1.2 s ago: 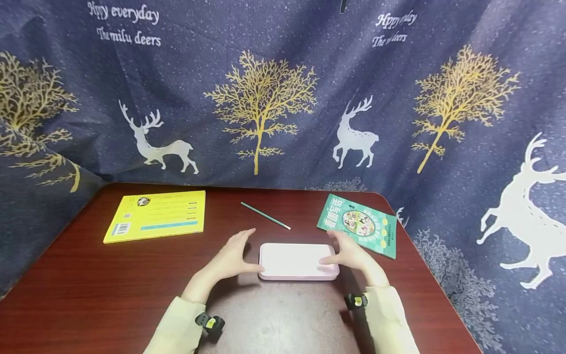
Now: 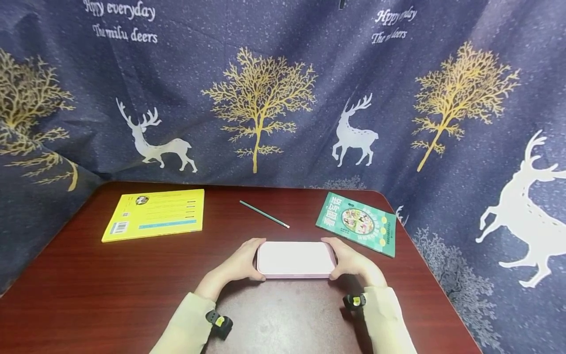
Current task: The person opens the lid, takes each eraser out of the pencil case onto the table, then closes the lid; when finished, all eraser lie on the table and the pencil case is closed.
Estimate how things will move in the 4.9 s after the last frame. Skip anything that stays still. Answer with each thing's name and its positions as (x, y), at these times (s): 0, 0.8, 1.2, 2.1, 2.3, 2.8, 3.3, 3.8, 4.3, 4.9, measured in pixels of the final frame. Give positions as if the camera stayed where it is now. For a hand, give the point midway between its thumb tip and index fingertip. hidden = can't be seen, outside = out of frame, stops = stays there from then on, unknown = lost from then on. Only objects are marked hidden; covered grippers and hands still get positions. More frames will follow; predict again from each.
pink pencil case: (296, 260) (293, 258) (293, 258) (292, 258) (292, 258) (293, 258) (293, 258) (293, 256) (293, 251) (291, 246)
left hand: (263, 260) (260, 259) (261, 258) (261, 258) (261, 258) (262, 256) (264, 250) (262, 236) (262, 223) (258, 216)

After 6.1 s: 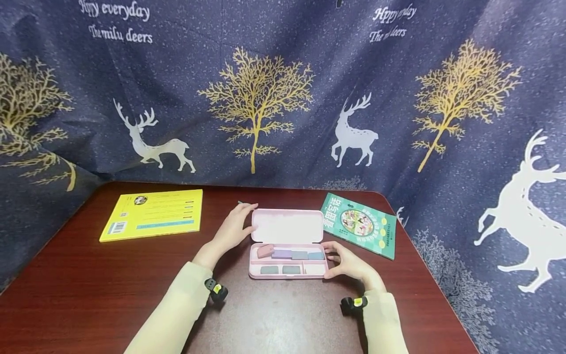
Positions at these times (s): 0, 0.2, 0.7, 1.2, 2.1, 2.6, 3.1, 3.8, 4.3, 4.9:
left hand: (255, 217) (255, 222) (259, 237) (267, 246) (269, 254) (268, 253) (268, 252) (267, 250) stops

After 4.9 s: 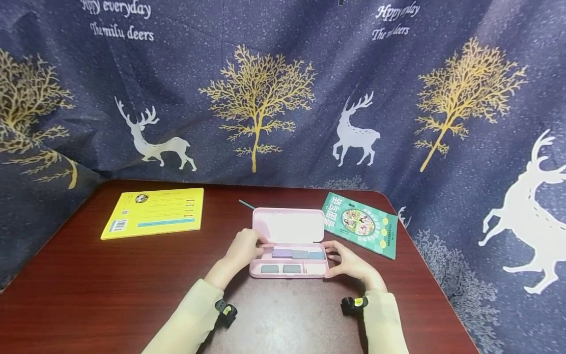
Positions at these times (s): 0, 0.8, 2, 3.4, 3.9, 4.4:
pink eraser: (267, 246) (251, 241) (240, 250) stops
left hand: (265, 247) (248, 242) (238, 250) (240, 255) (240, 255) (247, 245)

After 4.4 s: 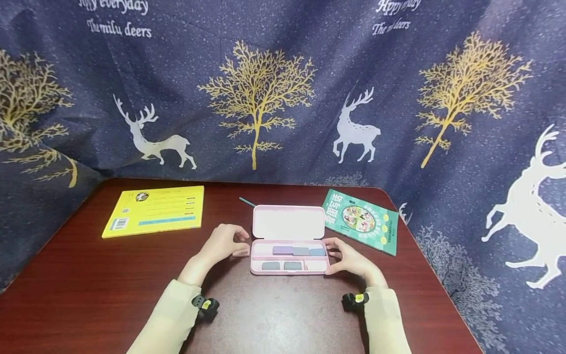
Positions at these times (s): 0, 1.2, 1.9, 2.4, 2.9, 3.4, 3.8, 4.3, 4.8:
left hand: (247, 243) (285, 250) stops

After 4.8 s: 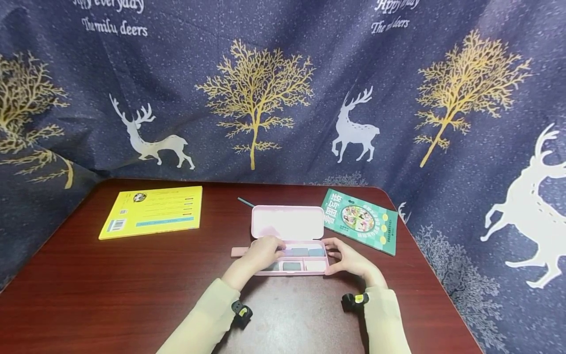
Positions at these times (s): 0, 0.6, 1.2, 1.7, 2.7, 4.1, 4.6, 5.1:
purple eraser: (285, 252) (283, 252) (284, 252) (282, 250) (244, 244) (219, 253) stops
left hand: (284, 252) (281, 253) (281, 253) (280, 250) (241, 248) (216, 253) stops

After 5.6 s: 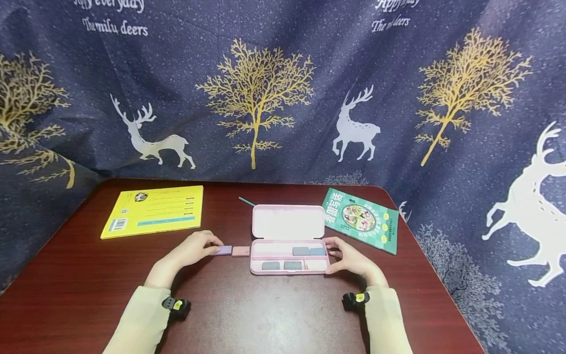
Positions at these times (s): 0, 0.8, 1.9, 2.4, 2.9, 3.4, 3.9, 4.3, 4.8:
left hand: (219, 250) (218, 248) (249, 240) (272, 241) (293, 249) (302, 248) stops

